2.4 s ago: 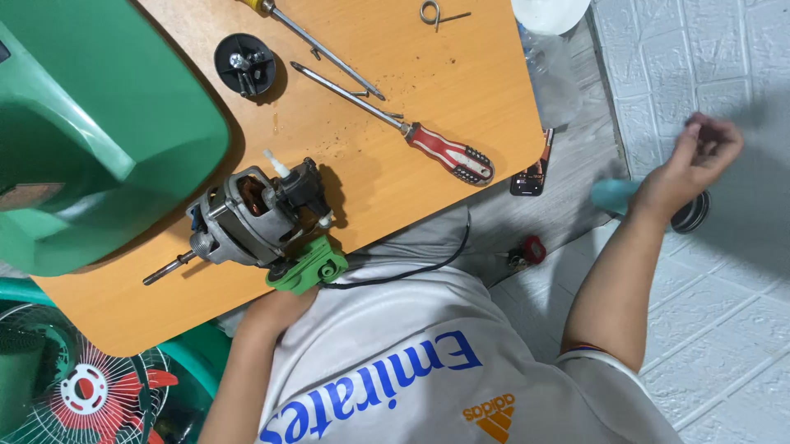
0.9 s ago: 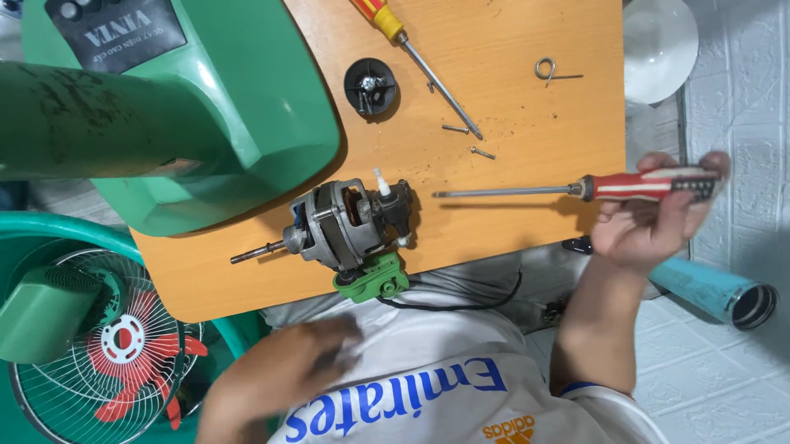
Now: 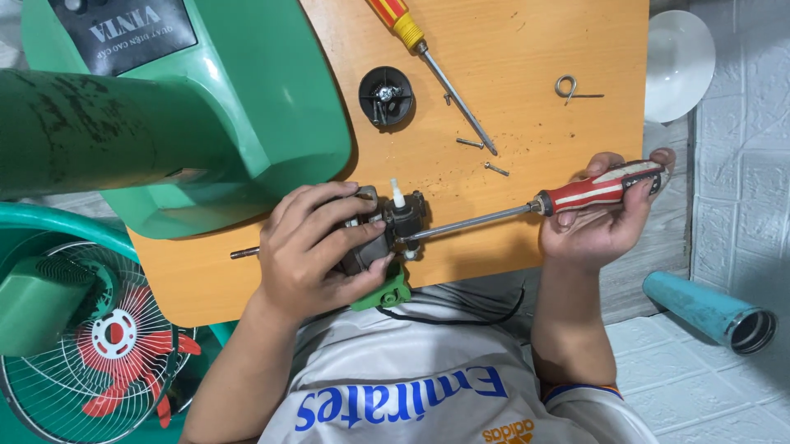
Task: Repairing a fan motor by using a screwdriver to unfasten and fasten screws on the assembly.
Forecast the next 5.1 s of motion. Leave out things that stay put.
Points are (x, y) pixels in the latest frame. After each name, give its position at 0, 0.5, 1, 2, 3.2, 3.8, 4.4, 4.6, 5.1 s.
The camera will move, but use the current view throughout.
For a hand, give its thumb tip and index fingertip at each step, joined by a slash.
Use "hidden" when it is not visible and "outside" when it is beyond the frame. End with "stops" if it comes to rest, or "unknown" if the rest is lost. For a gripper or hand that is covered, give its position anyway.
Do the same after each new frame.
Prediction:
flag-pattern screwdriver: (552, 202) (551, 203) (567, 229) (561, 222) (553, 199) (554, 192) (557, 203) (556, 201) (557, 195)
right hand: (646, 182)/(663, 154) (648, 190)/(666, 164) (666, 252)/(723, 216) (721, 251)/(701, 189) (641, 212)/(677, 187) (654, 188)/(689, 137) (660, 217)/(680, 185) (690, 196)/(656, 174) (648, 199)/(696, 154)

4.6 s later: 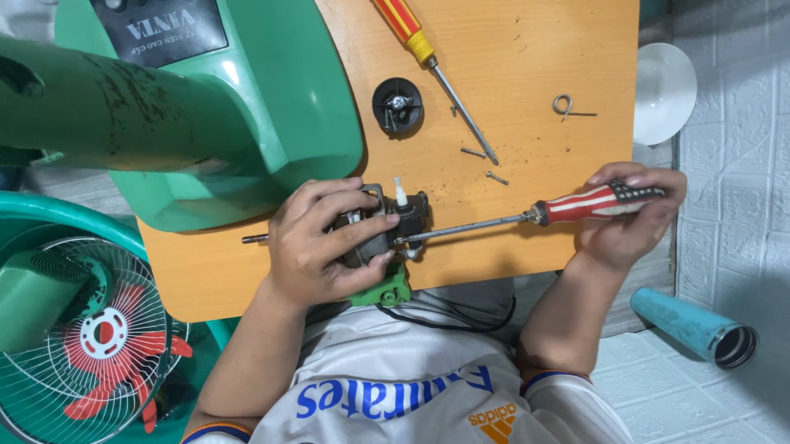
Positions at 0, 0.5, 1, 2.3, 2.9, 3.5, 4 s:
right hand: (671, 204)/(642, 186) (635, 208)/(676, 168) (626, 209)/(669, 165) (632, 229)/(672, 180) (611, 237)/(655, 189) (622, 244)/(714, 184) (608, 234)/(640, 194)

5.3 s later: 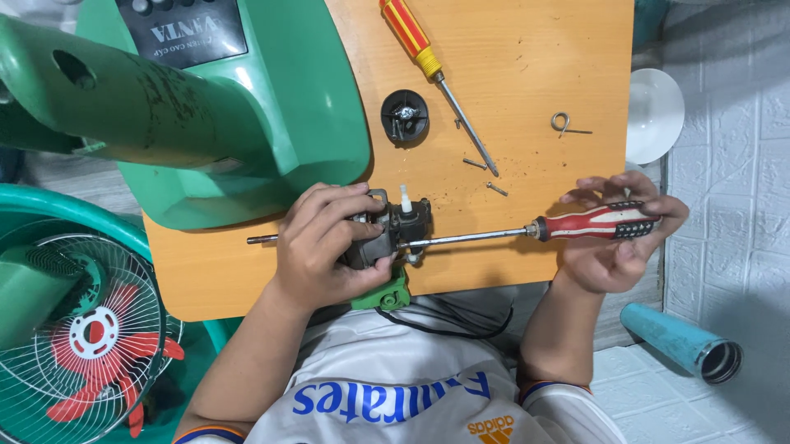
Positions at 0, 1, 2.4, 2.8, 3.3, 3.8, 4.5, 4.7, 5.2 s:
flag-pattern screwdriver: (548, 228) (551, 236) (650, 167) (622, 101) (613, 101) (566, 134) (511, 140) (527, 135) (500, 148)
short metal screw: (400, 245) (401, 242) hidden (458, 118) (458, 125) (401, 219) (371, 229) (355, 216) (304, 214)
left hand: (389, 250)/(372, 234) (390, 247)/(374, 231) (391, 245)/(376, 227) (397, 242)/(379, 226) (401, 248)/(383, 225) (400, 262)/(385, 208) (374, 238)/(368, 226) (358, 229)/(349, 225) (301, 221)/(298, 217)
right hand: (615, 230)/(649, 204) (637, 230)/(640, 213) outside (744, 67)/(780, 49) (731, 68)/(757, 45) (680, 87)/(661, 56) (613, 83)/(596, 59) (621, 82)/(601, 64) (600, 102)/(600, 78)

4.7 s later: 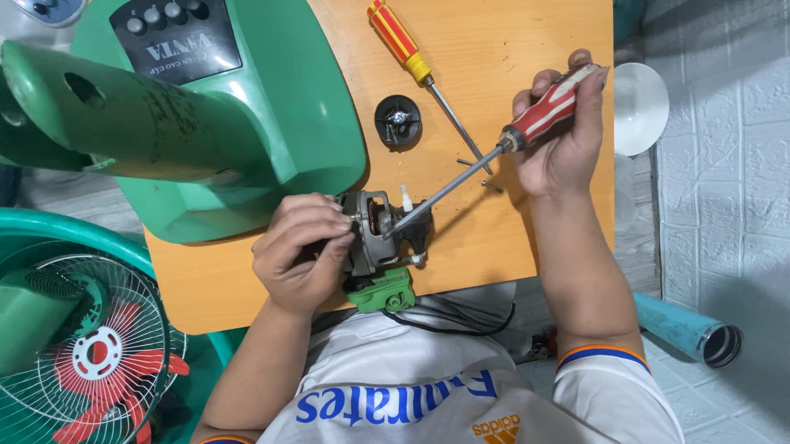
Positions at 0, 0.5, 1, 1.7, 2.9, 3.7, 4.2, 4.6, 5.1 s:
flag-pattern screwdriver: (515, 136) (490, 149) (462, 157) (451, 167) (443, 176) (450, 166) (450, 166) (451, 169) (445, 176)
short metal screw: (352, 222) (302, 223) (294, 217) (268, 218) (264, 214) (276, 210) (278, 212) (276, 213) (267, 210)
left hand: (356, 234)/(347, 231) (300, 229)/(296, 225) (287, 225)/(281, 219) (259, 225)/(265, 220) (241, 217)/(254, 215) (259, 215)/(262, 209) (263, 216)/(264, 212) (259, 219)/(263, 214) (252, 216)/(256, 212)
right hand: (601, 81)/(582, 65) (583, 101)/(582, 77) (543, 121)/(562, 99) (531, 156)/(566, 118) (524, 177)/(564, 135) (536, 154)/(565, 123) (539, 150)/(565, 121) (540, 160)/(570, 126) (524, 192)/(553, 155)

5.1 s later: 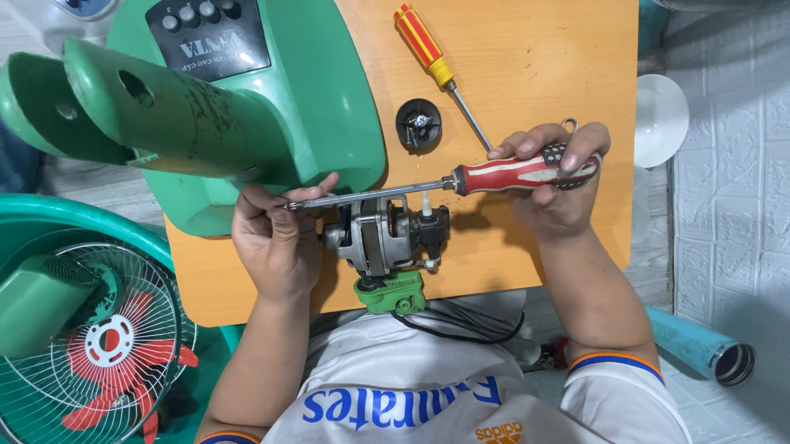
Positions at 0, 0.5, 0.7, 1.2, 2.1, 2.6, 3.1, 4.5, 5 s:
flag-pattern screwdriver: (463, 180) (476, 179) (475, 174) (492, 152) (549, 141) (580, 135) (635, 289) (618, 327) (602, 329)
fan motor with green bracket: (381, 237) (381, 237) (381, 237) (389, 236) (397, 238) (402, 285) (399, 293) (423, 279) (422, 278)
short metal screw: (286, 206) (300, 218) (302, 219) (304, 207) (340, 191) (372, 180) hidden hidden hidden
left hand: (272, 211)/(275, 208) (298, 230)/(291, 222) (300, 231)/(291, 221) (412, 267)/(368, 205) (392, 294)/(395, 181) (398, 329)/(396, 233) (383, 292)/(384, 298) (422, 292)/(468, 278) (418, 306)/(447, 272)
right hand: (543, 200)/(573, 164) (562, 180)/(579, 142) (561, 168)/(574, 133) (594, 127)/(579, 109) (656, 125)/(637, 98) (689, 123)/(668, 97) (749, 297)/(744, 268) (708, 340)/(714, 321) (693, 343)/(700, 322)

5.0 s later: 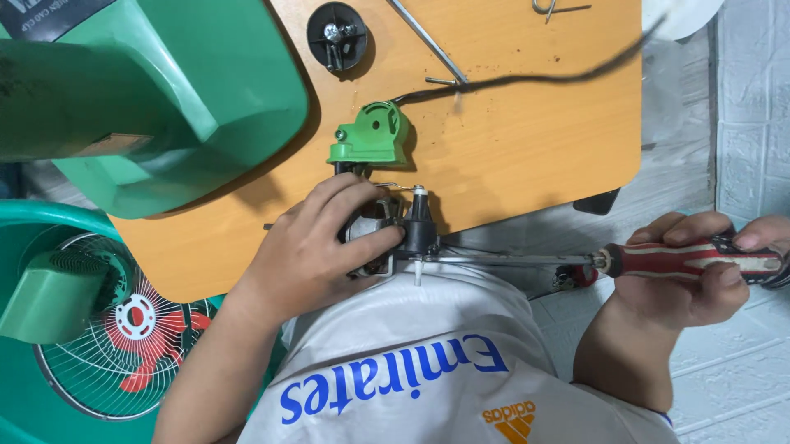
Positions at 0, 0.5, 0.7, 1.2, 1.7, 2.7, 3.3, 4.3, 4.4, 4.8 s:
flag-pattern screwdriver: (614, 260) (601, 261) (598, 265) (598, 302) (602, 288) (602, 283) (600, 290) (625, 305) (634, 308) (626, 299)
left hand: (376, 267)/(397, 224) (376, 263)/(395, 225) (375, 263)/(394, 224) (376, 266)/(398, 223) (375, 267)/(397, 225) (377, 270)/(396, 225) (373, 272)/(393, 226) (387, 277)/(399, 221) (394, 275)/(394, 223) (395, 276)/(398, 226)
right hand: (735, 267)/(746, 238) (723, 276)/(741, 248) (728, 290)/(737, 258) (681, 439)/(698, 305) (684, 328)/(739, 285) (695, 401)/(709, 298) (677, 386)/(756, 311) (765, 395)/(760, 300) (759, 432)/(749, 281) (716, 355)/(744, 293)

